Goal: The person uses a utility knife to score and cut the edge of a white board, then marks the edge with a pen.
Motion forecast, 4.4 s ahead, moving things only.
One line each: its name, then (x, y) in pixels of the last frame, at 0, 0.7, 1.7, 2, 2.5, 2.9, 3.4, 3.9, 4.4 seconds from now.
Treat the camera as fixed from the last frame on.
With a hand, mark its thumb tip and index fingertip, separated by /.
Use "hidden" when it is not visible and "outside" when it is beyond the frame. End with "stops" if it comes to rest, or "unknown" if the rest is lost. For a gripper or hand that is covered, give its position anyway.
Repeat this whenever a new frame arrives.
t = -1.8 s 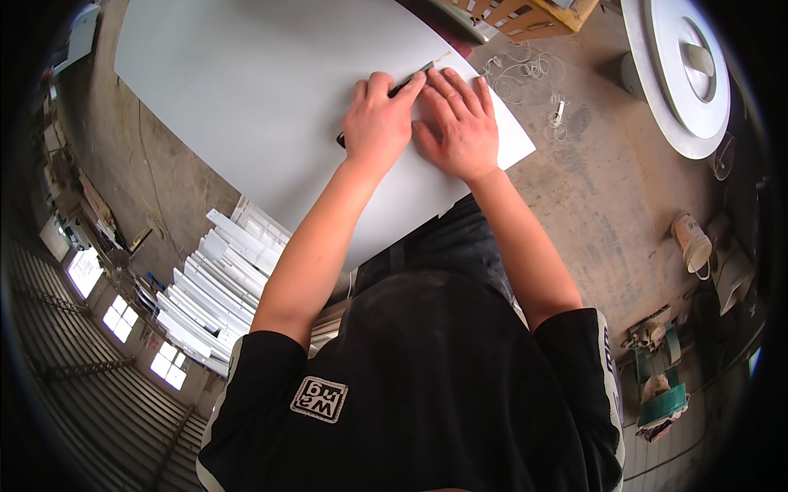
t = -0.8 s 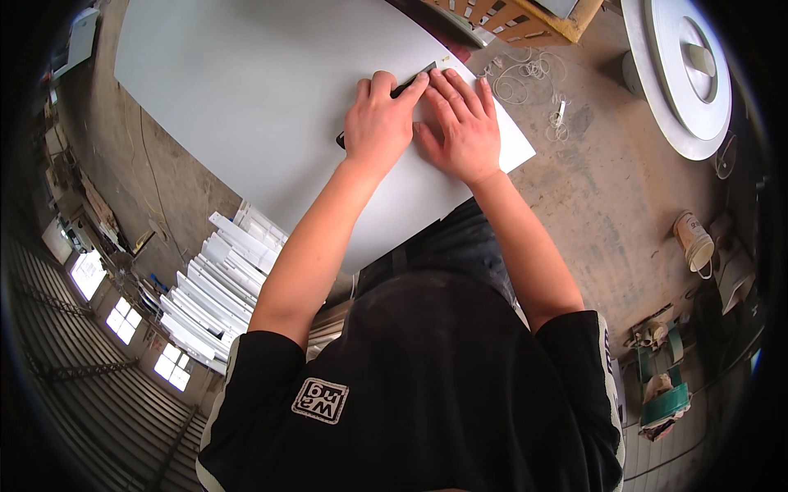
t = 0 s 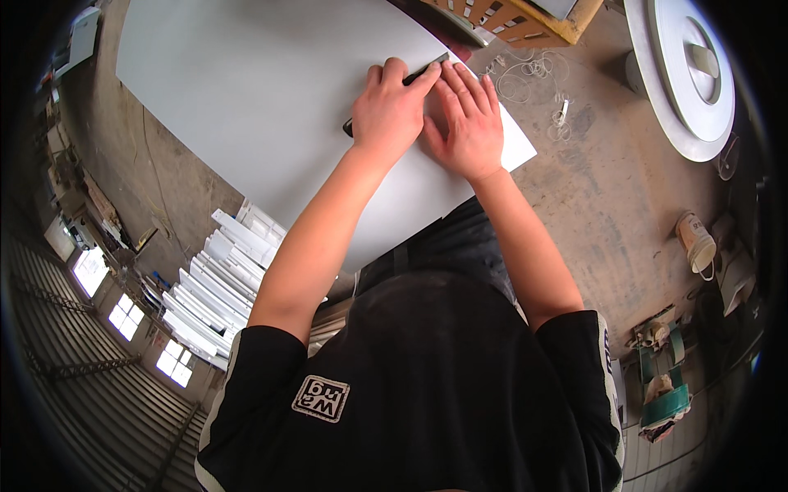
black utility knife: (400, 86) (402, 87) (395, 89) (389, 95) (399, 83) (396, 88) (351, 164) (402, 122) (398, 111)
left hand: (413, 95)/(434, 70) (413, 100)/(436, 71) (410, 97)/(428, 72) (405, 103)/(425, 75) (413, 93)/(432, 67) (416, 93)/(430, 69) (359, 175)/(351, 150) (424, 124)/(424, 96) (417, 114)/(425, 85)
right hand: (428, 116)/(437, 76) (430, 115)/(439, 76) (426, 117)/(434, 76) (424, 122)/(429, 80) (425, 114)/(437, 71) (429, 117)/(437, 81) (456, 134)/(468, 91) (462, 126)/(451, 97) (449, 122)/(434, 88)

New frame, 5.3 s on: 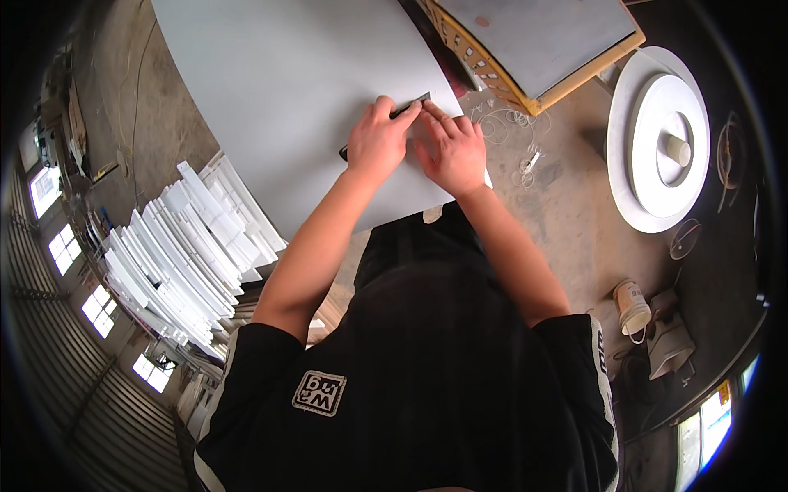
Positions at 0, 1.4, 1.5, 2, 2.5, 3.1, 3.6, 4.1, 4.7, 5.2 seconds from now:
black utility knife: (388, 121) (385, 127) (393, 124) (395, 126) (397, 122) (392, 121) (397, 116) (408, 111) (322, 227) (302, 255)
left hand: (401, 128)/(418, 106) (402, 131)/(420, 111) (405, 132)/(423, 112) (410, 132)/(426, 112) (412, 129)/(427, 110) (407, 129)/(422, 108) (410, 126)/(426, 104) (425, 119)/(438, 98) (333, 224)/(329, 213) (307, 263)/(313, 246)
right hand: (425, 144)/(426, 111) (424, 151)/(422, 117) (430, 150)/(430, 115) (433, 150)/(432, 117) (433, 146)/(434, 116) (430, 143)/(429, 111) (432, 141)/(434, 108) (443, 136)/(447, 108) (458, 129)/(456, 120) (297, 259)/(296, 247)

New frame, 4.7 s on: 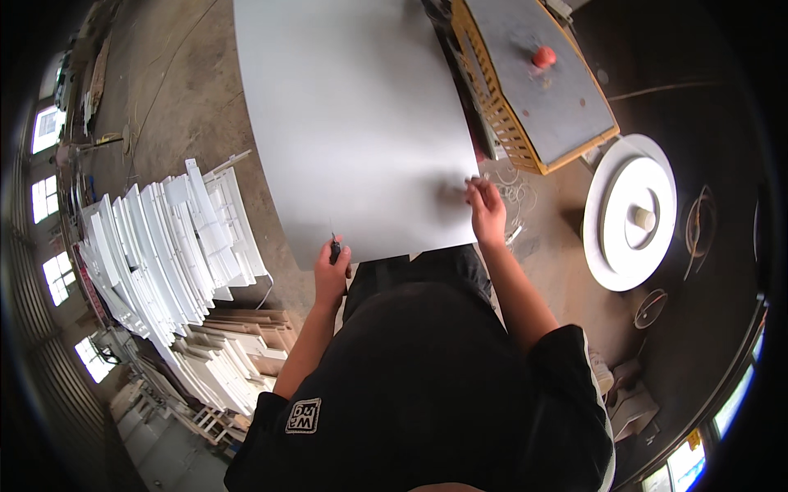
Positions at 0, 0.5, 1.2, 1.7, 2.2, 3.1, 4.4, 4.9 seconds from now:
black utility knife: (335, 250) (309, 272) (229, 265) (201, 151) (221, 46) outside (232, 9) (231, 8)
left hand: (347, 248)/(344, 239) (314, 280)/(320, 266) (229, 258)/(234, 263) (198, 141)/(207, 138) (221, 42)/(228, 42) outside outside/(236, 5) (244, 0)/(235, 6)
right hand: (470, 188)/(469, 181) (309, 271)/(312, 260) (330, 188)/(346, 160) (337, 76)/(362, 54) outside outside stops

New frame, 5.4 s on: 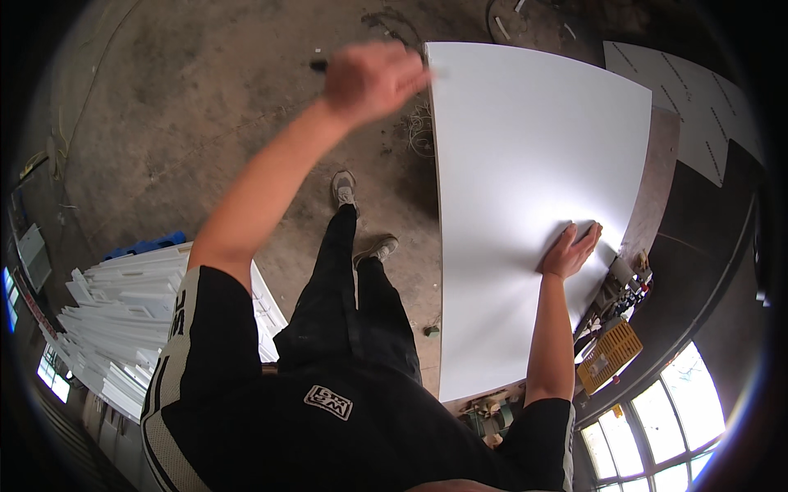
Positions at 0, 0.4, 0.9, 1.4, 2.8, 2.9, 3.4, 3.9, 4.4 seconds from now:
black utility knife: (376, 69) (399, 40) (384, 62) (383, 65) (397, 197) (392, 171) (397, 183) (363, 85) (409, 270)
left hand: (431, 73)/(397, 72) (439, 49)/(424, 49) (410, 51)/(414, 38) (418, 54)/(435, 49) (436, 199)/(445, 199) (433, 166)/(441, 165) (432, 186)/(451, 185) (424, 49)/(429, 46) (437, 276)/(449, 280)

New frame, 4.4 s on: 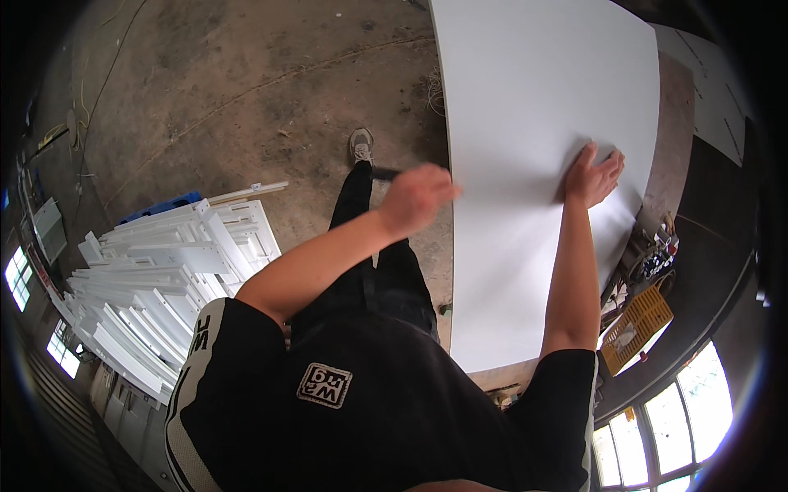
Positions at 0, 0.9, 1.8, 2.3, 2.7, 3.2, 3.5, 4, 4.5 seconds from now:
black utility knife: (414, 181) (426, 249) (426, 274) (426, 266) (425, 258) (428, 294) (429, 293) (431, 290) (429, 298)
left hand: (445, 189)/(459, 193) (447, 257)/(458, 257) (450, 276)/(460, 278) (435, 149)/(441, 140) (448, 252)/(460, 255) (450, 290)/(454, 283) (451, 181)/(454, 170) (451, 287)/(459, 288) (446, 293)/(453, 290)

